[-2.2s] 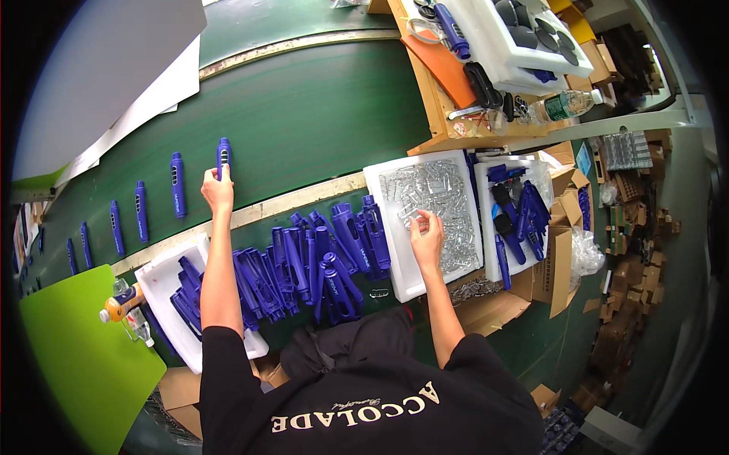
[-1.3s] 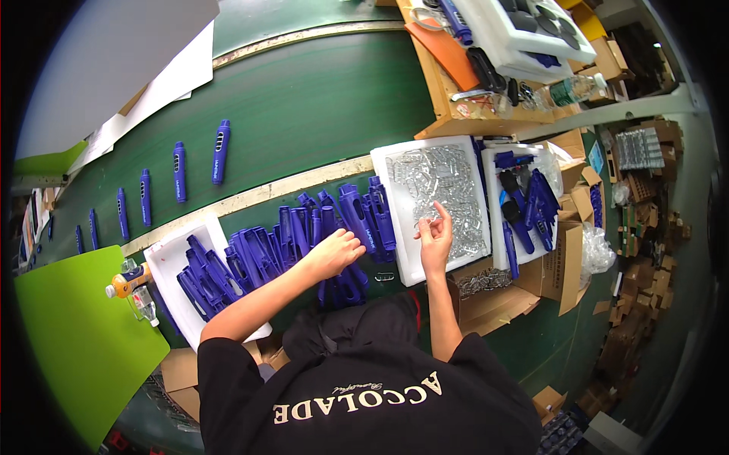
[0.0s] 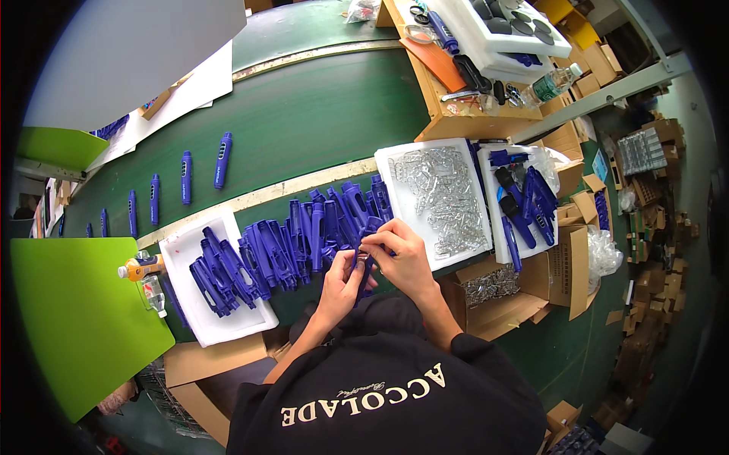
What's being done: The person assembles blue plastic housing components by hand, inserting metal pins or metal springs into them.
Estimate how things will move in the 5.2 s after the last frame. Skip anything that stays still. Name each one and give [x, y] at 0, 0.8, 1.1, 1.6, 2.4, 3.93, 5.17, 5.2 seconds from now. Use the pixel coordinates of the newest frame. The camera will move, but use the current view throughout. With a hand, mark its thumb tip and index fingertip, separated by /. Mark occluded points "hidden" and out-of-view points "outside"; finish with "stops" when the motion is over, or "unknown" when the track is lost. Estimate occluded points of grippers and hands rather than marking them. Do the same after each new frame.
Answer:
blue plastic housing: [364, 262] [374, 251] [373, 247] [375, 242] [348, 246] [190, 160] stops
blue plastic housing: hidden hidden hidden hidden hidden [316, 223] [318, 243] [317, 240]
silver metal insert: [363, 253] hidden hidden hidden [347, 245] [192, 150] stops
silver metal insert: hidden hidden hidden hidden hidden [420, 206] [346, 248] [346, 250]
left hand: [362, 262]/[364, 255] [370, 259]/[368, 237] [369, 259]/[372, 245] [372, 258]/[375, 248] [362, 266]/[344, 230] [335, 244]/[318, 227] [290, 260]/[303, 262] [298, 262]/[308, 256]
right hand: [365, 247]/[367, 241] [372, 242]/[367, 229] [374, 239]/[366, 232] [375, 235]/[362, 237] [364, 244]/[361, 234] [420, 216]/[428, 213] [356, 247]/[353, 245] [357, 247]/[352, 246]

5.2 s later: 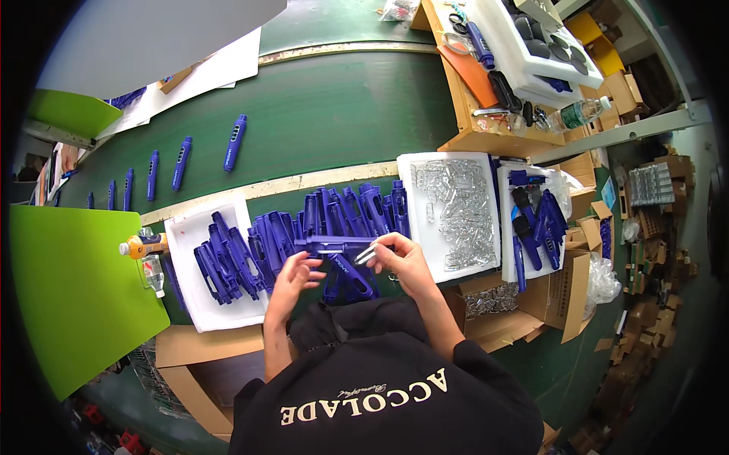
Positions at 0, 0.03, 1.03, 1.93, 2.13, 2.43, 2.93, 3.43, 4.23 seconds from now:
blue plastic housing: [335, 245] [334, 242] [348, 250] [356, 239] [356, 236] [331, 189] [287, 126] [280, 137] [280, 137]
blue plastic housing: hidden hidden hidden hidden hidden hidden hidden [303, 241] [360, 247]
silver metal insert: [366, 255] [364, 257] [344, 246] [353, 236] [351, 234] [331, 183] [287, 122] [280, 127] [280, 127]
silver metal insert: hidden hidden hidden hidden hidden hidden [434, 218] [407, 226] [362, 248]
left hand: [303, 258]/[314, 260] [311, 261]/[321, 256] [356, 258]/[361, 260] [362, 265]/[353, 236] [366, 273]/[353, 237] [338, 217]/[324, 202] [291, 145]/[277, 139] [302, 231]/[307, 224] [359, 257]/[360, 248]
right hand: [372, 253]/[369, 250] [373, 254]/[369, 251] [362, 242]/[360, 238] [375, 243]/[371, 234] [368, 251]/[363, 238] [393, 224]/[393, 219] [433, 226]/[439, 226] [419, 228]/[423, 225] [369, 242]/[374, 235]

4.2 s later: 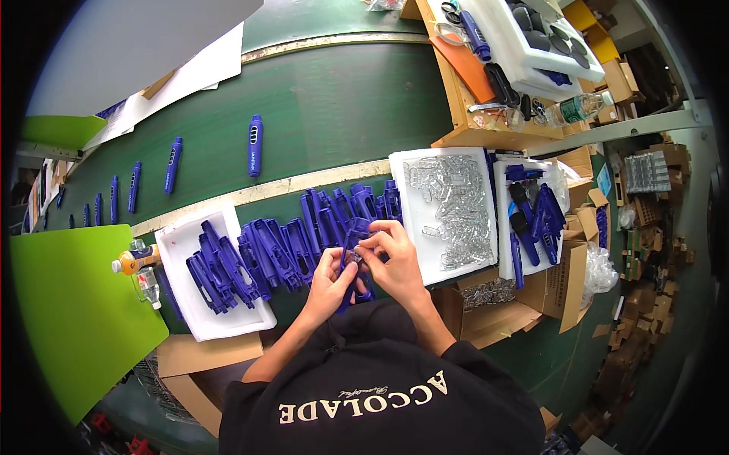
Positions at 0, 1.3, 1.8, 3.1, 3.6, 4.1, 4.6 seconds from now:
blue plastic housing: [352, 253] [376, 248] [369, 249] [371, 251] [367, 249] stops
left hand: [352, 264]/[353, 253] [373, 259]/[381, 260] [369, 263]/[371, 250] [369, 259]/[374, 253] [365, 258]/[369, 255] stops

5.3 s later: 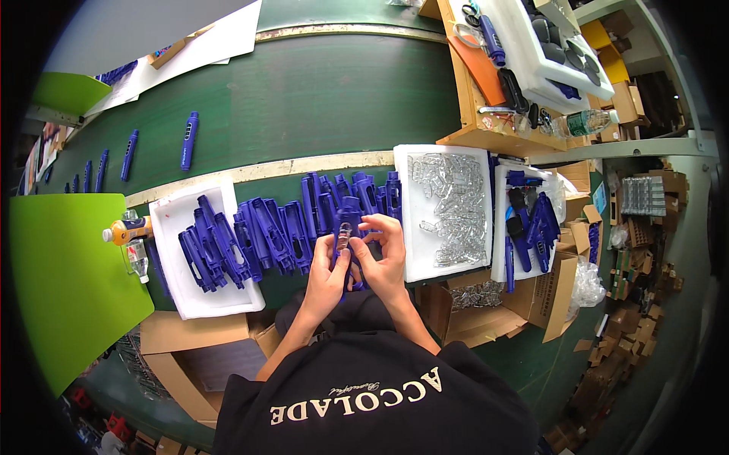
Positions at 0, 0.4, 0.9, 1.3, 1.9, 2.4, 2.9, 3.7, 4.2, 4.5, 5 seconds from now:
blue plastic housing: [345, 237] [348, 270] [359, 325] [364, 327] [388, 304] [381, 286] [365, 300] [331, 148] [388, 94] [380, 111] [380, 111]
silver metal insert: [344, 235] [348, 285] [369, 351] [365, 337] hidden hidden [368, 310] [333, 142] [390, 91] [382, 101] [382, 101]
silver metal insert: hidden hidden hidden hidden hidden hidden hidden hidden [424, 192] [430, 203] [424, 232]
left hand: [348, 251]/[347, 242] [348, 262]/[345, 243] [344, 298]/[358, 256] [354, 271]/[361, 271] [364, 273]/[370, 263] [361, 267]/[363, 250] [363, 284]/[352, 247] [329, 174]/[321, 173] [382, 118]/[363, 112] [370, 201]/[351, 194] [356, 214]/[327, 196]
right hand: [354, 239]/[366, 220] [359, 247]/[367, 235] [365, 260]/[370, 251] [360, 259]/[372, 244] [375, 258]/[363, 248] [370, 246]/[358, 242] [377, 263]/[375, 246] [418, 218]/[416, 214] [419, 194]/[426, 193] [423, 205]/[427, 206] [433, 231]/[432, 228]

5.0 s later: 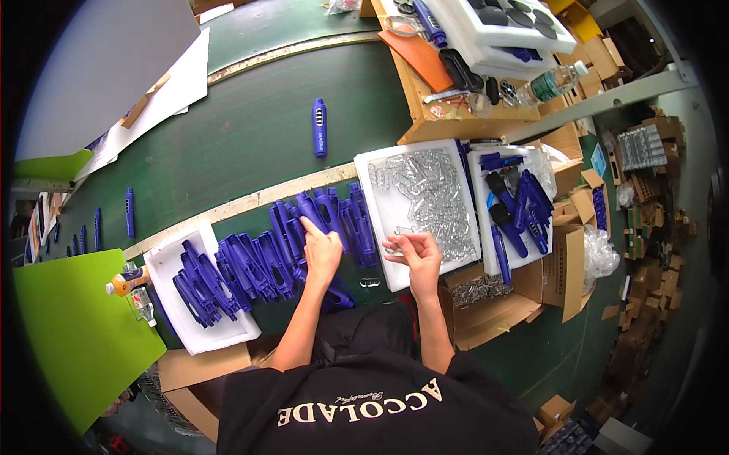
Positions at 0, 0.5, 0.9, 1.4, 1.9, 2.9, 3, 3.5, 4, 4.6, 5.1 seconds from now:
blue plastic housing: [312, 216] [338, 227] [346, 261] [363, 276] [338, 298] [350, 306] [357, 306] [365, 309] [361, 292] [346, 284] [312, 141]
silver metal insert: [394, 240] [404, 249] [383, 256] [410, 275] [390, 289] hidden hidden hidden hidden [339, 284] [311, 133]
left hand: [329, 232]/[300, 219] [313, 236]/[319, 228] [347, 255]/[349, 247] [346, 276]/[348, 270] [345, 298]/[336, 278] [359, 289]/[366, 289] [362, 290]/[368, 290] [365, 291]/[373, 283] [360, 284]/[365, 270] [367, 293]/[344, 252] [318, 160]/[310, 160]
right hand: [403, 237]/[403, 234] [400, 235]/[399, 234] [380, 238]/[380, 238] [400, 256]/[399, 254] [391, 258]/[388, 255] [365, 272]/[365, 258] [366, 271]/[356, 259] [369, 276]/[363, 268] [366, 264]/[364, 247] [362, 268]/[356, 254] [403, 237]/[409, 226]

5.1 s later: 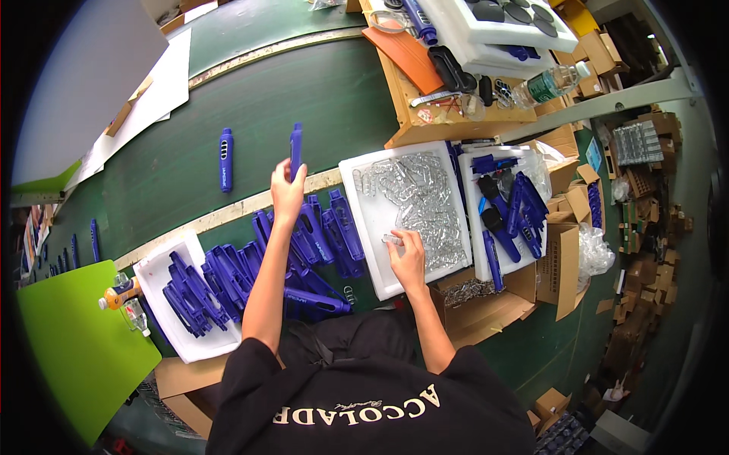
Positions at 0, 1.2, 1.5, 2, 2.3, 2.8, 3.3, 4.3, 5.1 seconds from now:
blue plastic housing: [295, 154] [276, 158] stops
blue plastic housing: hidden [322, 233] [333, 301] [344, 304] [349, 303] [359, 290] [366, 283] [348, 272] [265, 143]
silver metal insert: [293, 146] [275, 148] stops
silver metal insert: [392, 239] [391, 264] [385, 268] [347, 315] [348, 313] hidden hidden [342, 278] [262, 134]
left hand: [305, 167]/[298, 166] [322, 235]/[318, 230] [338, 298]/[340, 283] [345, 326]/[350, 300] [350, 320]/[356, 304] [356, 306]/[363, 307] [359, 300]/[362, 293] [357, 299]/[336, 259] [301, 170]/[280, 167]
right hand: [393, 245]/[399, 234] [402, 262]/[399, 258] [392, 273]/[392, 261] [355, 300]/[354, 294] [357, 300]/[359, 294] [366, 294]/[367, 274] [368, 284]/[361, 273] [361, 265]/[350, 266] [392, 220]/[401, 212]

